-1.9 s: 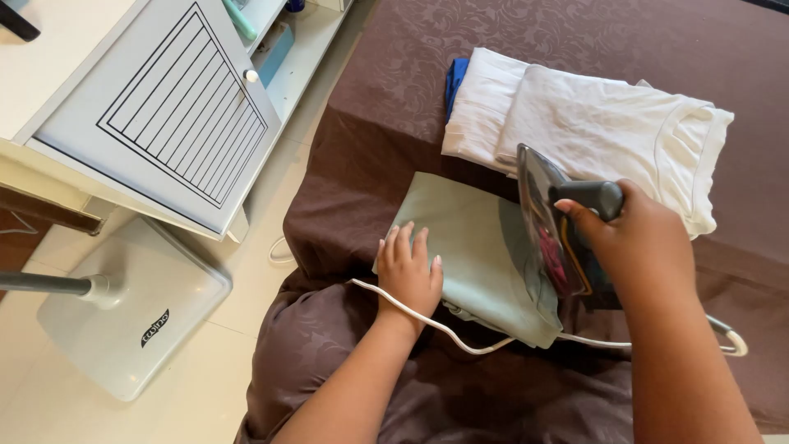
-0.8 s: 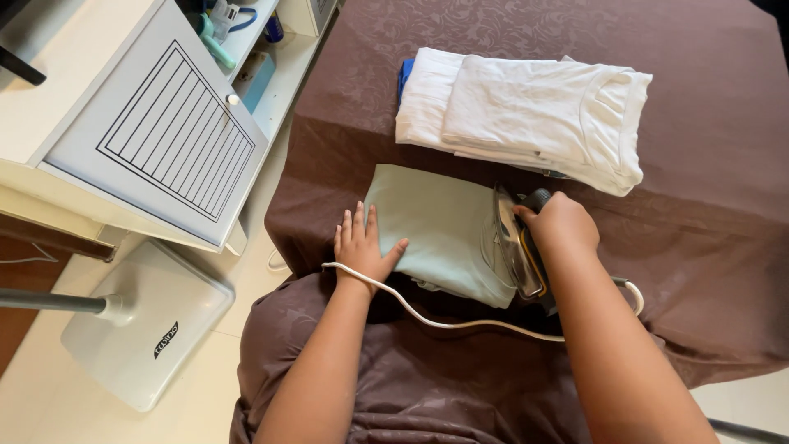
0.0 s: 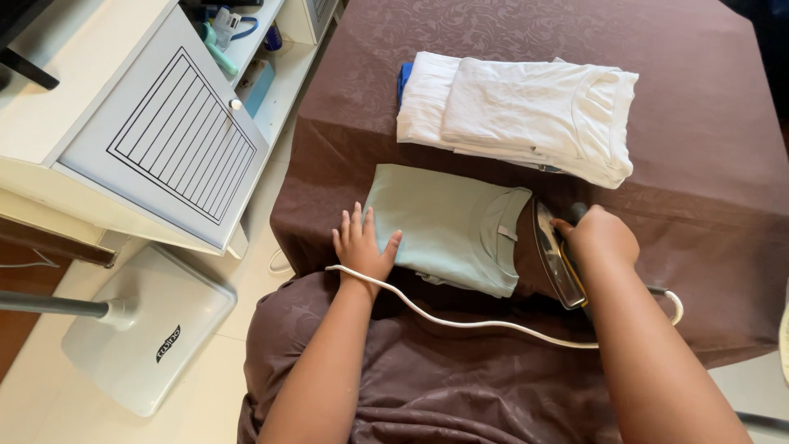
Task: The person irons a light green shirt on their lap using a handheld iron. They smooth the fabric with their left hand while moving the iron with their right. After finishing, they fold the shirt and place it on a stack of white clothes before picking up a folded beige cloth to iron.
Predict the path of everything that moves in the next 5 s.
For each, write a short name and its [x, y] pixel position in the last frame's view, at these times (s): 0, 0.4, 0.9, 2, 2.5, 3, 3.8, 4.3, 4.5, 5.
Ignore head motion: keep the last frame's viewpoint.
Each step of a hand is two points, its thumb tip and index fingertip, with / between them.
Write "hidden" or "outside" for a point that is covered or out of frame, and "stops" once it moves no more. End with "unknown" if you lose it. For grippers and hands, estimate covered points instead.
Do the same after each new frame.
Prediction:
grey and silver corded iron: [566, 253] [566, 251] [513, 230] [456, 263] [429, 261] [404, 251] [408, 203] [432, 199] [448, 208] [526, 249]
left hand: [400, 237]/[371, 211] [451, 284]/[442, 302] [427, 274]/[428, 279] [241, 225]/[213, 235] [246, 215]/[260, 221] [258, 225]/[280, 222] [368, 221]/[347, 203] [392, 215]/[374, 195] [369, 212]/[358, 196] [361, 242]/[348, 231]
right hand: [552, 220]/[592, 224] [553, 221]/[585, 235] [503, 233]/[541, 232] [423, 277]/[445, 256] [398, 264]/[426, 250] [374, 246]/[402, 231] [384, 195]/[415, 178] [412, 184]/[445, 177] [428, 196]/[460, 188] [510, 220]/[548, 217]

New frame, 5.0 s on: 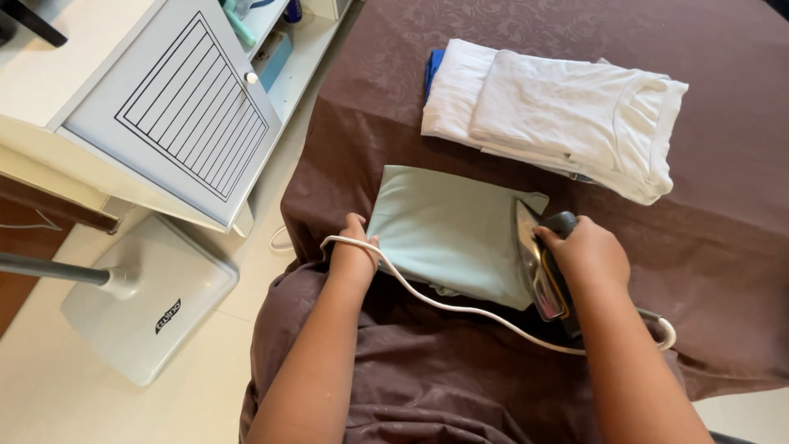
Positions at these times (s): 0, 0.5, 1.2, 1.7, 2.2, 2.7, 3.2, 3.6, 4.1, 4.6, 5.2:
grey and silver corded iron: [550, 261] [573, 270] [488, 207] [424, 193] [446, 202] [498, 223] [547, 243] [564, 247] [616, 272] [598, 279] [553, 266]
left hand: [375, 236]/[362, 224] [426, 235]/[396, 197] [450, 277]/[410, 235] [454, 288]/[415, 242] [422, 229]/[407, 198] [448, 254]/[423, 210] [447, 254]/[424, 210] [446, 254]/[424, 208] [482, 315]/[485, 257] [489, 331]/[491, 295] [488, 301]/[477, 278]
right hand: [537, 230]/[576, 230] [564, 233]/[596, 254] [458, 208]/[509, 204] [396, 174]/[428, 172] [428, 180]/[460, 170] [484, 194]/[523, 187] [539, 208]/[582, 211] [548, 220]/[587, 227] [595, 244]/[633, 252] [581, 271]/[620, 275] [534, 262]/[564, 255]

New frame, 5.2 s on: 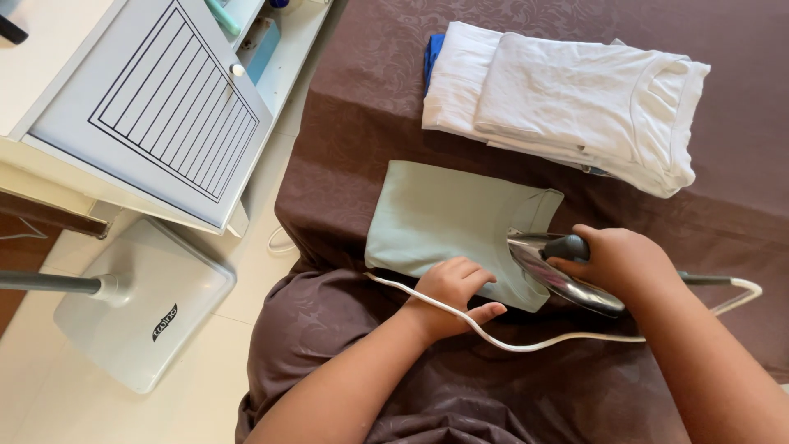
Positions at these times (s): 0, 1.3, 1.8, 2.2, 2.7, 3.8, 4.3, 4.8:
grey and silver corded iron: [570, 268] [528, 241] [525, 240] [544, 247] [592, 261] [473, 266] [473, 275] [460, 268]
left hand: [503, 309]/[489, 283] [496, 283]/[477, 254] [472, 263]/[446, 208] [475, 267]/[453, 216] [483, 282]/[486, 242] [369, 251]/[363, 253] [348, 245]/[365, 245] [327, 262]/[369, 246]
right hand: [549, 264]/[580, 255] [486, 235]/[510, 216] [486, 228]/[515, 211] [527, 205]/[568, 202] [583, 220]/[620, 239] [441, 270]/[468, 249] [445, 299]/[460, 274] [426, 287]/[448, 263]

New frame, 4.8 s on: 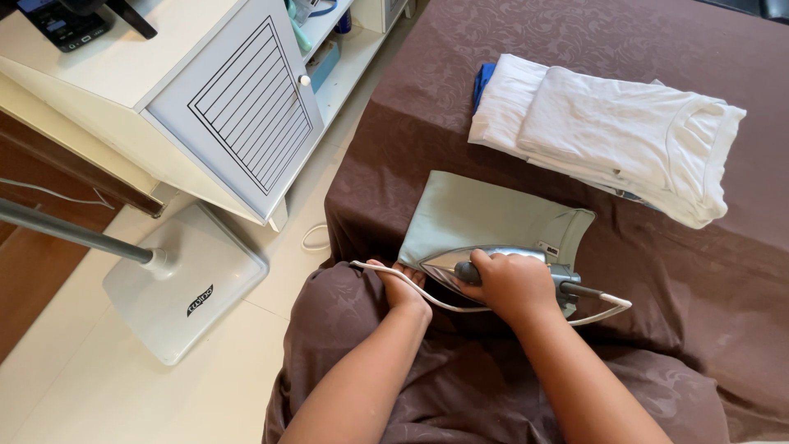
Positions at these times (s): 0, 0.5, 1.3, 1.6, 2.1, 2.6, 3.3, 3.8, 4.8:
grey and silver corded iron: [496, 274] [478, 253] [480, 211] [515, 220] [581, 254] [632, 285] [644, 321] [592, 278] [592, 269]
left hand: [368, 256]/[407, 248] [380, 240]/[404, 242] [412, 249]/[409, 256] [410, 249]/[409, 256] [428, 242]/[441, 260] [479, 279]/[477, 287] [492, 283]/[491, 290] [497, 289]/[498, 304] [499, 291]/[496, 298]
right hand: [461, 288]/[484, 267] [447, 259]/[476, 239] [463, 189]/[492, 187] [505, 189]/[540, 191] [582, 216]/[620, 228] [627, 247]/[662, 266] [625, 295]/[655, 305] [574, 256]/[601, 261] [571, 254]/[598, 252]

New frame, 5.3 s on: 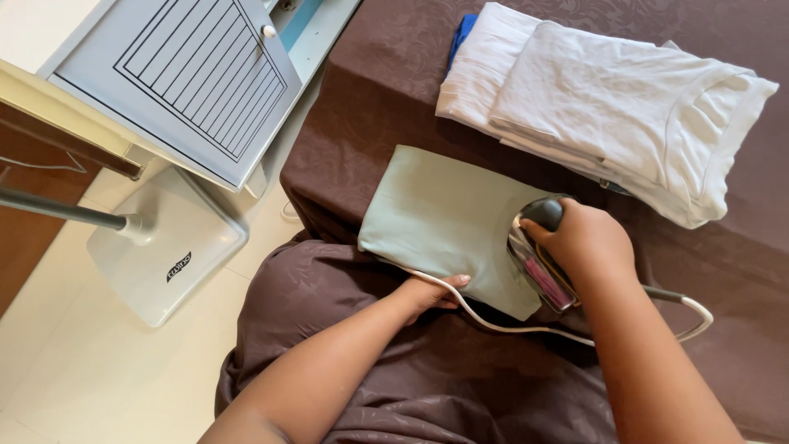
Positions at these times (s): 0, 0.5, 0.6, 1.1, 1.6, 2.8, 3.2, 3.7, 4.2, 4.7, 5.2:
grey and silver corded iron: [546, 252] [529, 247] [540, 253] [543, 261] [552, 297] [425, 245] [423, 244] [429, 203] [449, 211] [426, 214] [478, 206]
left hand: [473, 276]/[461, 284] [473, 277]/[462, 283] [474, 278]/[464, 284] [473, 277]/[464, 282] [473, 281]/[465, 284] [313, 240]/[364, 238] [320, 240]/[368, 235] [409, 238]/[415, 247] [390, 226]/[392, 237] [383, 242]/[392, 245] [380, 239]/[387, 242]
right hand: [522, 231]/[556, 223] [503, 218]/[538, 206] [498, 244]/[524, 220] [512, 236]/[545, 219] [515, 283]/[547, 263] [391, 252]/[421, 228] [391, 252]/[418, 225] [400, 190]/[435, 172] [427, 196]/[467, 183] [403, 207]/[437, 189] [470, 174]/[514, 178]

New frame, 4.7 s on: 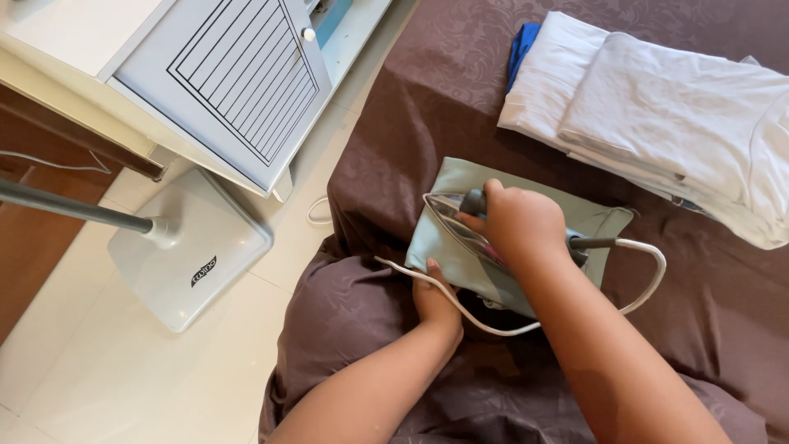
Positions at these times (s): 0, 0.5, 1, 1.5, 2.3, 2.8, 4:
grey and silver corded iron: [487, 229] [537, 220] [606, 259] [647, 298] [536, 287] [529, 291] [511, 328]
left hand: [430, 254]/[436, 257] [429, 251]/[433, 254] [425, 252]/[430, 246] [449, 253]/[449, 262] [396, 287]/[443, 284] [380, 275]/[403, 270] [349, 253]/[395, 247]
right hand: [463, 221]/[498, 203] [529, 188]/[575, 193] [608, 218]/[654, 240] [649, 259]/[688, 280] [507, 290]/[537, 273] [481, 306]/[497, 298] [476, 329]/[508, 318]

